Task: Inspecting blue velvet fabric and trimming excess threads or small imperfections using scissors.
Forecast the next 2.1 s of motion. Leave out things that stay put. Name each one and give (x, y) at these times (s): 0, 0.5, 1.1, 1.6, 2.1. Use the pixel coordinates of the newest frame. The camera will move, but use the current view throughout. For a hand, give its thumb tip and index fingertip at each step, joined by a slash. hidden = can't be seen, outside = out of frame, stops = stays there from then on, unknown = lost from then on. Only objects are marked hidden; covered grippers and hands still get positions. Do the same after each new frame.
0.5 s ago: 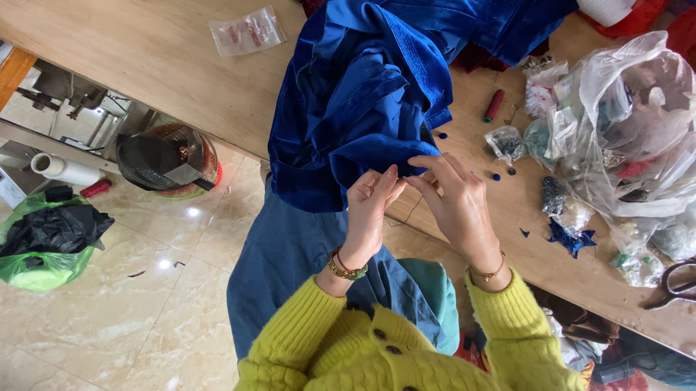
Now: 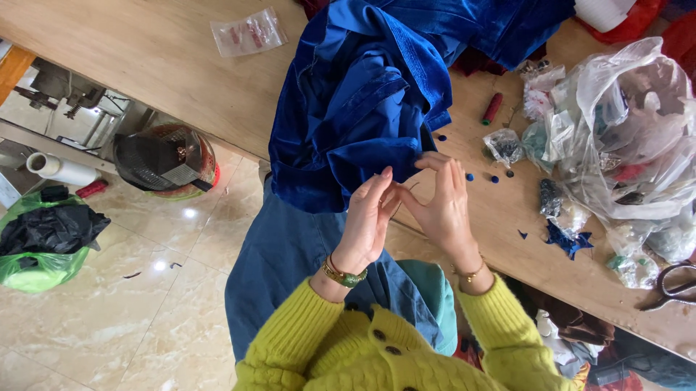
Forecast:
needle with dark thread: (411, 187) (412, 203) (423, 199) (422, 178) (464, 187)
left hand: (391, 174)/(393, 185) (394, 175)/(407, 156) (403, 184)/(397, 179) (407, 185)/(407, 184) (406, 182)/(401, 179)
right hand: (399, 189)/(419, 162) (428, 176)/(415, 171) (438, 172)/(426, 171) (419, 183)/(419, 173) (535, 182)/(524, 187)

